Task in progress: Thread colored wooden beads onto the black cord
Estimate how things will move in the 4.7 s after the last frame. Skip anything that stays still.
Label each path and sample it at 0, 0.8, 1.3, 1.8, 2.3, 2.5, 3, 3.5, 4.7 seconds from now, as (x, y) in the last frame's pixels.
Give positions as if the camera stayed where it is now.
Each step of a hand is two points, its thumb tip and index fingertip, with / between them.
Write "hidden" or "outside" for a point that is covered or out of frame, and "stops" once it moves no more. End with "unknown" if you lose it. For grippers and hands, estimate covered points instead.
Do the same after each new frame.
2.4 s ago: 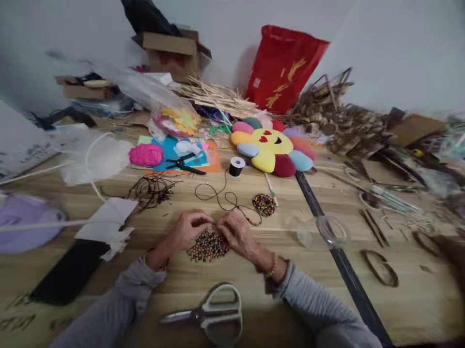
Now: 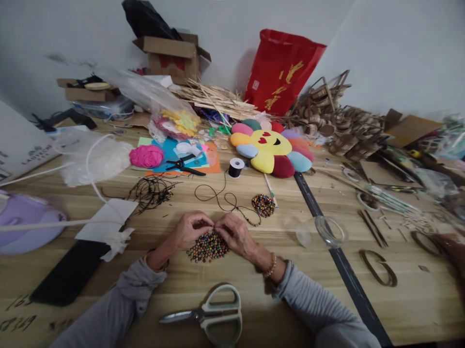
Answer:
left hand: (212, 227)/(213, 229) (212, 224)/(210, 229) (214, 225)/(212, 230) (179, 220)/(183, 206) (210, 269)/(211, 223) (215, 271)/(218, 224) (222, 264)/(228, 222) (224, 264)/(232, 235) (222, 223)/(221, 227)
right hand: (216, 228)/(215, 232) (221, 224)/(218, 225) (216, 230)/(215, 230) (221, 224)/(220, 228) (226, 218)/(226, 222) (228, 217)/(226, 219) (226, 218)/(226, 219) (231, 213)/(230, 213) (225, 221)/(224, 226)

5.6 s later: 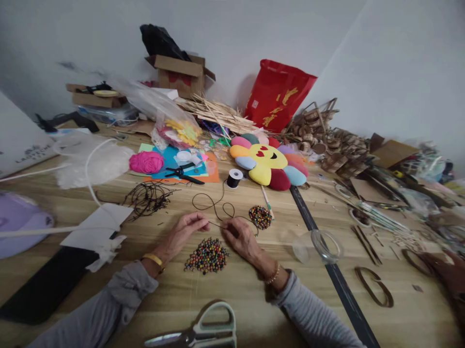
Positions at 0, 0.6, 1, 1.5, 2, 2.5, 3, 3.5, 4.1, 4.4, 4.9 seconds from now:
left hand: (209, 220)/(208, 225) (216, 231)/(214, 236) (217, 233)/(217, 237) (218, 237)/(220, 240) (218, 238)/(220, 240) (218, 239)/(219, 242) (217, 235)/(219, 239) (215, 235)/(214, 236) (216, 239)/(215, 237) stops
right hand: (224, 229)/(222, 229) (220, 239)/(219, 230) (222, 234)/(220, 238) (224, 230)/(224, 234) (224, 230)/(224, 236) (223, 233)/(223, 237) (224, 237)/(224, 243) stops

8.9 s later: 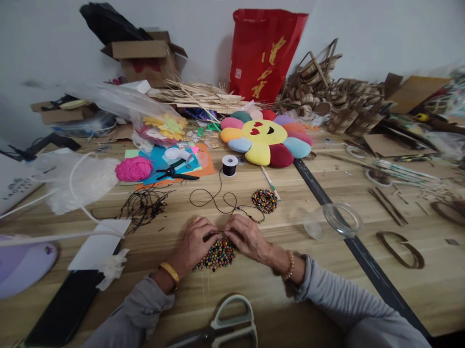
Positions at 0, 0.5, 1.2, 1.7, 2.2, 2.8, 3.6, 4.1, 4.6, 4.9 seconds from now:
right hand: (227, 232)/(226, 236) (227, 233)/(226, 236) (228, 232)/(227, 237) (227, 233)/(227, 238) (225, 239)/(224, 240) (224, 242)/(223, 241) (225, 240)/(224, 240) (227, 232)/(227, 237) (227, 233)/(227, 237) unknown

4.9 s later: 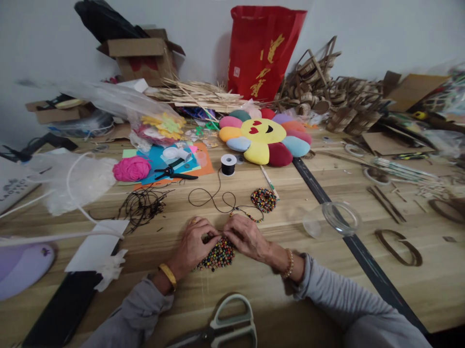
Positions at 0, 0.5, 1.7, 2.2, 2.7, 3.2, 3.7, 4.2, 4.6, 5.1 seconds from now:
left hand: (220, 235)/(219, 239) (216, 231)/(218, 231) (219, 234)/(219, 233) (220, 237)/(217, 238) (219, 234)/(217, 238) (218, 234)/(216, 238) (219, 233)/(218, 237) (209, 227)/(212, 231) (212, 233)/(214, 236) (215, 235)/(215, 239)

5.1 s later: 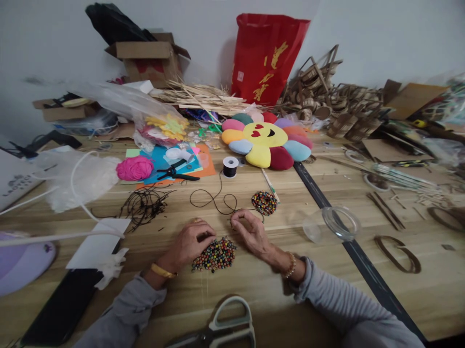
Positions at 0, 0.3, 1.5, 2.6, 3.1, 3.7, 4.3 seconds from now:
right hand: (233, 221)/(233, 225) (229, 229)/(228, 232) (225, 238)/(224, 240) (226, 237)/(225, 237) (223, 246)/(220, 236) (222, 245)/(220, 246) (226, 235)/(224, 238)

